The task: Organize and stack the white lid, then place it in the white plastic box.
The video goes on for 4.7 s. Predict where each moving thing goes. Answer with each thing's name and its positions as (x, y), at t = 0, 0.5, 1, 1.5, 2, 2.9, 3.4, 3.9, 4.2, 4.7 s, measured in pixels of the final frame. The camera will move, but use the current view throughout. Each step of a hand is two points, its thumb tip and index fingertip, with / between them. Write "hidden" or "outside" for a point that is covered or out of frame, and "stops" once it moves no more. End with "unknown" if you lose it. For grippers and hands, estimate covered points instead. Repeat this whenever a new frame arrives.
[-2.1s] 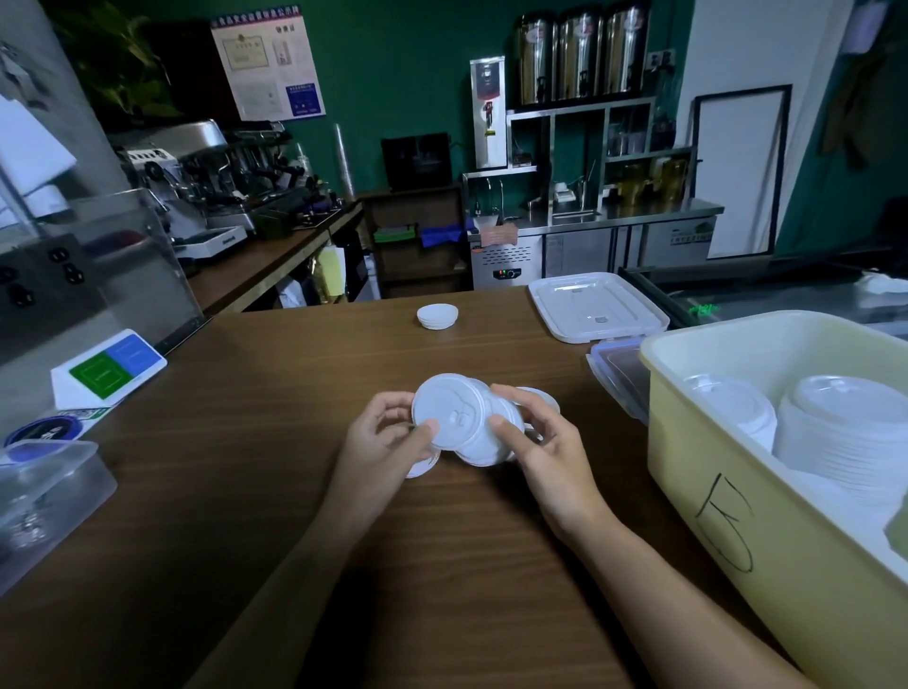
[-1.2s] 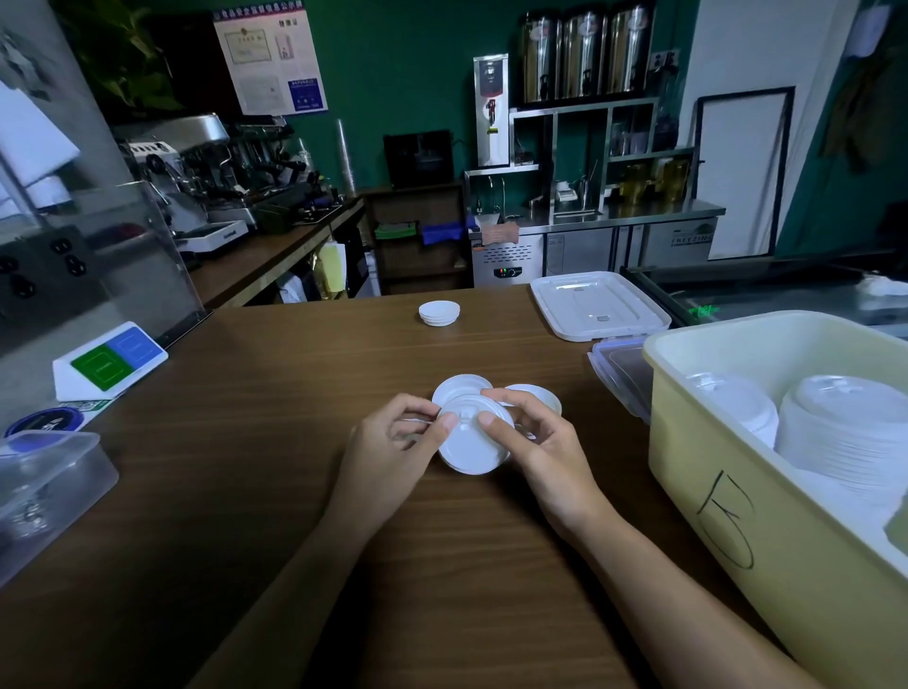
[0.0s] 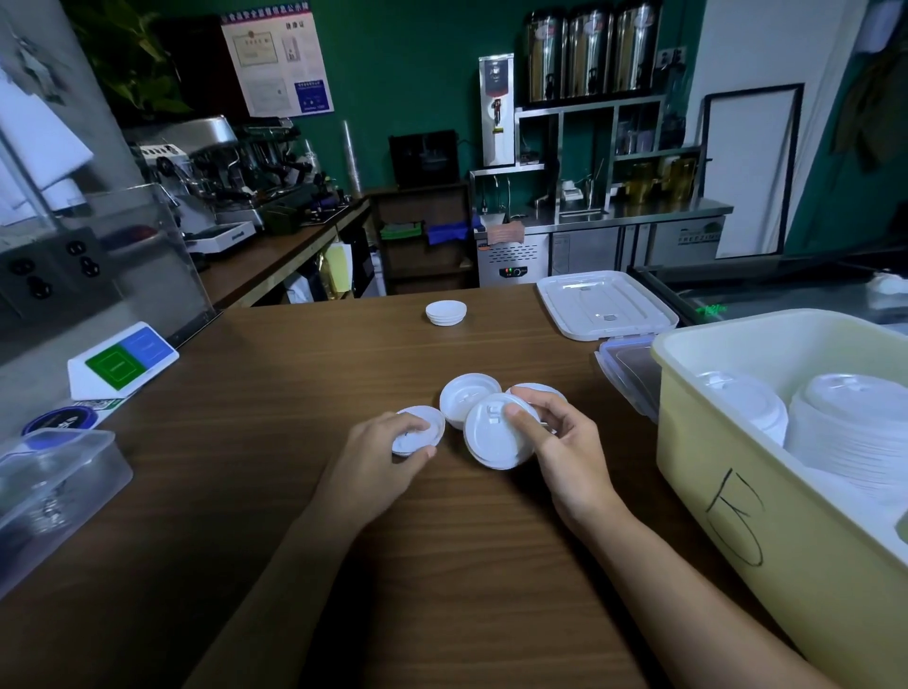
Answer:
stack of white cup lids: (501, 432) (496, 435) (498, 428) (493, 430) (483, 440) (584, 472) (567, 461) (544, 427) (547, 433) (527, 453)
white cup lid: (417, 430) (436, 391) (449, 404) (479, 423) hidden hidden hidden hidden hidden hidden
white cup lid: (538, 401) (538, 401) (538, 401) (538, 401) (538, 401) (545, 409) (475, 415) (468, 401) (504, 425) (529, 448)
left hand: (431, 448)/(428, 431) (411, 394)/(420, 392) (429, 404)/(432, 387) (457, 425)/(447, 417) (464, 428)/(452, 415) (517, 437)/(533, 408) (478, 451)/(469, 443) (461, 405)/(470, 382) (486, 410)/(493, 369) (507, 429)/(527, 403)
right hand: (508, 408)/(509, 395) (504, 415)/(513, 402) (502, 410)/(507, 389) (512, 397)/(499, 392) (497, 422)/(495, 403) (580, 457)/(596, 437) (560, 448)/(574, 412) (546, 428)/(560, 384) (548, 429)/(539, 398) (528, 423)/(520, 415)

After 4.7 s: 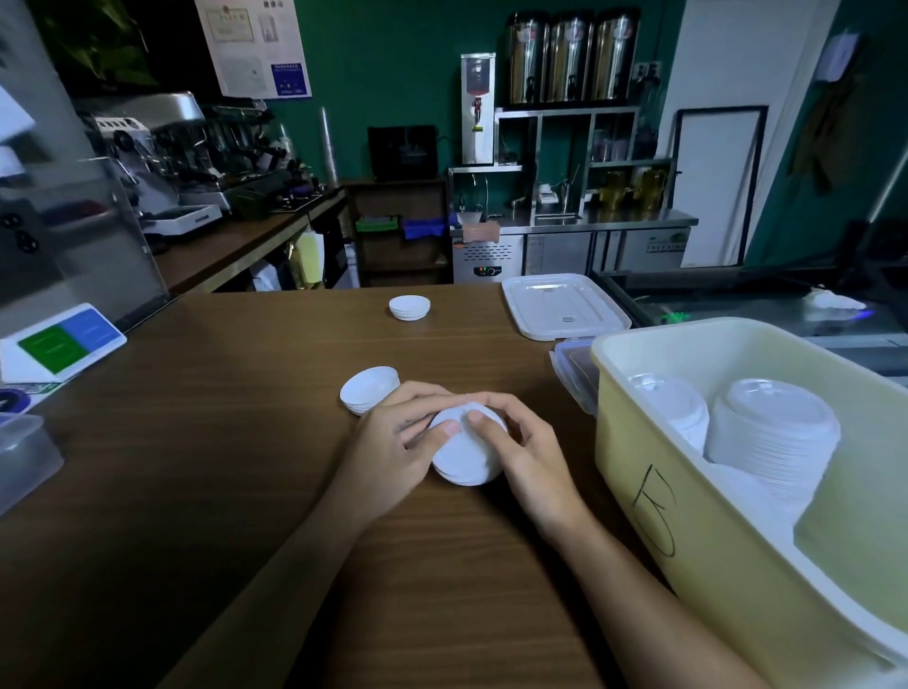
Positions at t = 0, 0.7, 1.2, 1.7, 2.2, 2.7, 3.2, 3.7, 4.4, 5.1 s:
stack of white cup lids: (470, 448) (467, 420) (499, 412) (497, 415) (490, 424) (469, 436) (478, 422) (495, 419) (474, 429) (466, 431)
white cup lid: (416, 421) (416, 421) (428, 422) (417, 406) (452, 412) (467, 432) hidden hidden hidden hidden
white cup lid: hidden hidden hidden (418, 434) (418, 434) (418, 434) (418, 434) (425, 428) (434, 428) (459, 427)
left hand: (452, 424)/(471, 398) (443, 406)/(447, 386) (418, 450)/(431, 441) (430, 425)/(417, 418) (424, 399)/(427, 367) (454, 414)/(455, 396) (459, 418)/(456, 386) (421, 444)/(424, 447) (411, 390)/(440, 391) (445, 404)/(456, 396)
right hand: (473, 418)/(465, 410) (464, 428)/(477, 382) (498, 402)/(512, 375) (498, 412)/(507, 379) (493, 413)/(486, 385) (475, 416)/(468, 399) (492, 404)/(489, 385) (499, 414)/(502, 383) (480, 415)/(468, 393) (474, 414)/(471, 391)

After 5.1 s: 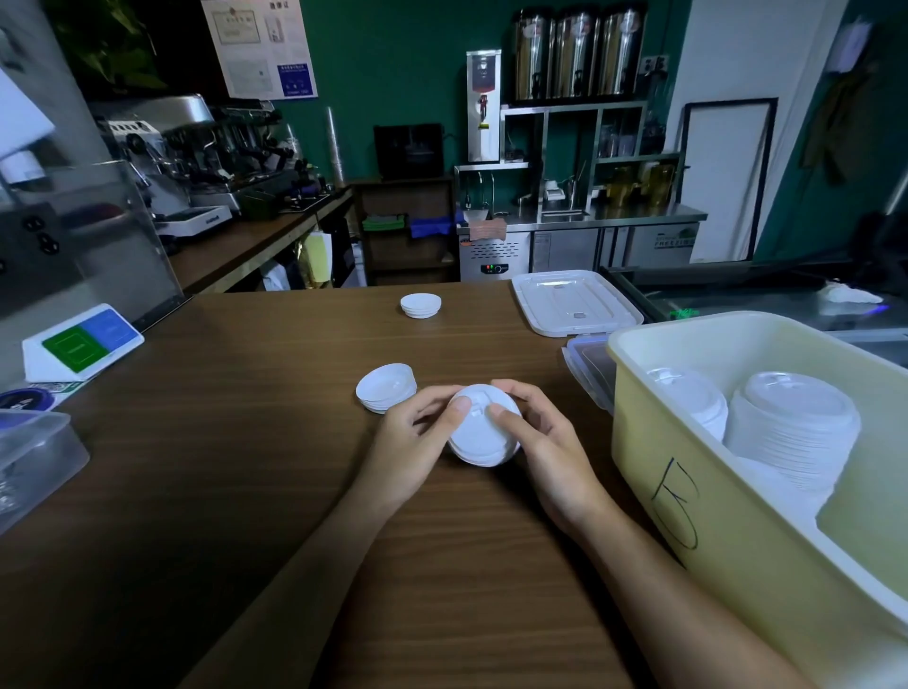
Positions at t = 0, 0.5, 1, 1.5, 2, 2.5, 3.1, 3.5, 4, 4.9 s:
stack of white cup lids: (484, 426) (483, 426) (492, 421) (508, 411) (499, 419) (501, 417) stops
white cup lid: (384, 385) (384, 385) (391, 389) (430, 391) (481, 404) (502, 413) hidden hidden hidden hidden
white cup lid: hidden hidden hidden (425, 417) (425, 417) (425, 417) (428, 415) (444, 389) (476, 406) hidden
left hand: (463, 399)/(473, 391) (464, 403)/(470, 388) (381, 419)/(395, 402) (423, 397)/(428, 382) (449, 404)/(454, 399) (474, 425)/(461, 430) (428, 442)/(435, 430) (432, 393)/(425, 375) (447, 401)/(441, 363) (445, 457)/(448, 438)
right hand: (492, 409)/(488, 387) (491, 405)/(489, 387) (501, 399)/(501, 386) (513, 401)/(520, 378) (511, 393)/(498, 379) (511, 398)/(503, 384) (519, 394)/(513, 379) (523, 392)/(519, 379) (512, 395)/(504, 383) (518, 393)/(510, 378)

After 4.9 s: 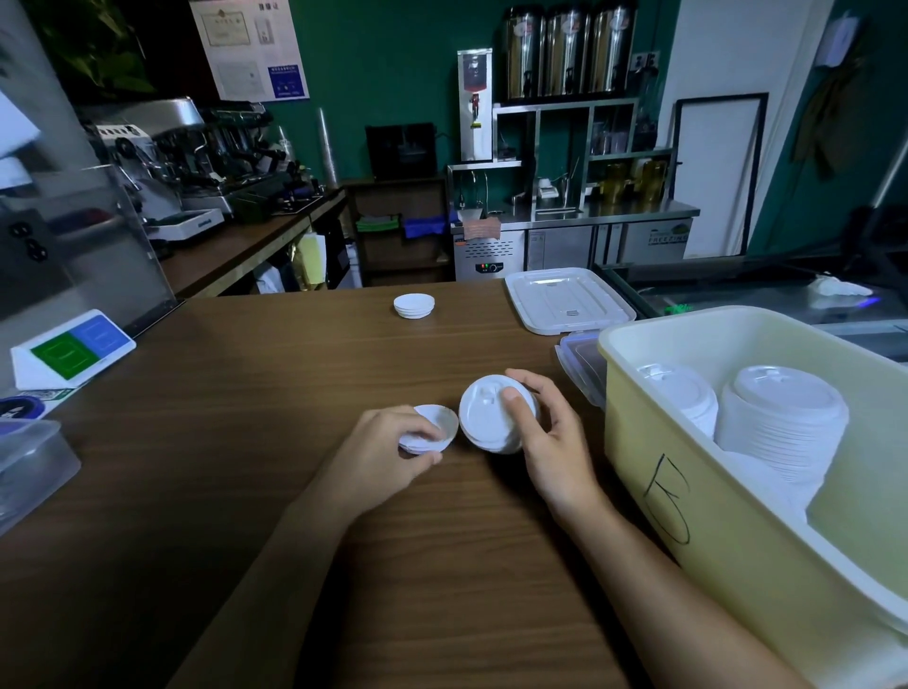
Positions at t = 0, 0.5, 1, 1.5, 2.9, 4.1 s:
stack of white cup lids: (498, 415) (502, 410) (497, 414) (470, 435) (439, 377) (459, 358)
white cup lid: (428, 428) (426, 405) (456, 414) (465, 431) hidden hidden
white cup lid: (413, 304) (413, 304) (413, 304) (413, 304) (413, 304) (396, 345)
left hand: (438, 457)/(441, 437) (428, 429)/(436, 397) (431, 400)/(438, 362) (434, 403)/(454, 390) (404, 383)/(407, 372) (389, 368)/(393, 361)
right hand: (509, 392)/(502, 377) (505, 389)/(508, 376) (495, 398)/(491, 377) (489, 394)/(466, 396) (448, 372)/(450, 350) (468, 350)/(475, 337)

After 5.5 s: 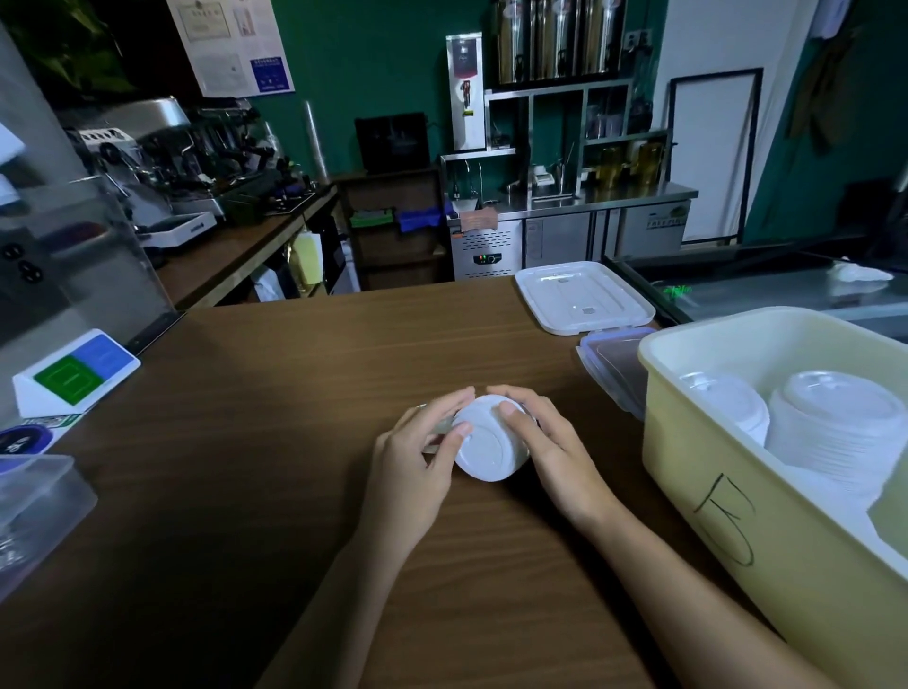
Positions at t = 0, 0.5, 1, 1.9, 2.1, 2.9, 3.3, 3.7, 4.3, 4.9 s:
stack of white cup lids: (491, 439) (494, 435) (491, 429) (508, 416) (508, 415) (494, 431) (493, 430) (489, 440) (543, 365) outside
white cup lid: (437, 430) (437, 430) (437, 430) (430, 416) (430, 404) (494, 430) hidden hidden hidden hidden
left hand: (460, 425)/(466, 386) (472, 426)/(463, 393) (478, 427)/(466, 391) (423, 440)/(423, 431) (413, 417)/(414, 396) (467, 429)/(463, 391) (491, 437)/(475, 398) (488, 454)/(464, 408) (534, 363)/(515, 313) outside/(852, 366)
right hand: (503, 407)/(483, 392) (502, 410)/(486, 393) (504, 403)/(491, 389) (517, 397)/(515, 381) (517, 397)/(515, 380) (501, 409)/(491, 395) (508, 404)/(493, 394) (502, 416)/(490, 403) (568, 327)/(533, 295) outside/(901, 358)

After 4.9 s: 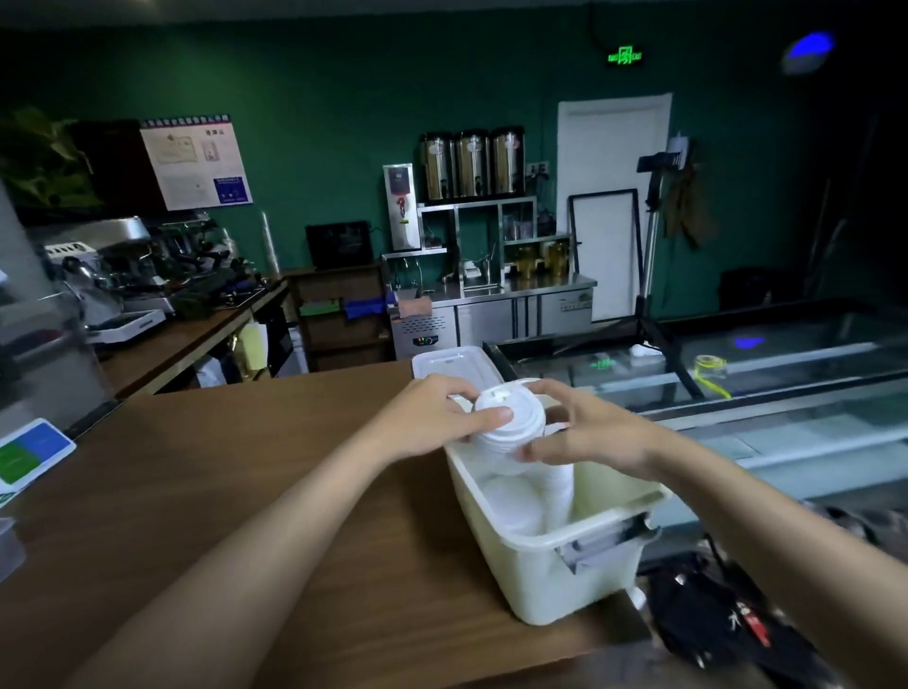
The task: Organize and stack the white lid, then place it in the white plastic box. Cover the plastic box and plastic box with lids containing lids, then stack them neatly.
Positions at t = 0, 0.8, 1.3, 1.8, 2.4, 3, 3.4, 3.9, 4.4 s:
stack of white cup lids: (508, 418) (510, 477) (509, 473) (508, 483) (273, 428) stops
white plastic box marked B: (553, 509) (553, 509) (553, 509) (553, 509) (544, 499) (427, 507) (284, 490) (256, 445) (257, 440)
left hand: (509, 411)/(492, 410) (515, 473)/(502, 438) (515, 477)/(506, 446) (513, 488)/(504, 457) (459, 444)/(474, 435) (346, 496)/(352, 476) (238, 500)/(236, 484) (231, 455)/(224, 443) (365, 416)/(366, 398)
right hand: (516, 460)/(509, 405) (514, 525)/(513, 451) (517, 503)/(515, 451) (517, 505)/(526, 475) (505, 479)/(519, 434) (408, 533)/(431, 512) (331, 480)/(342, 481) (308, 431)/(319, 429) (433, 438)/(432, 403)

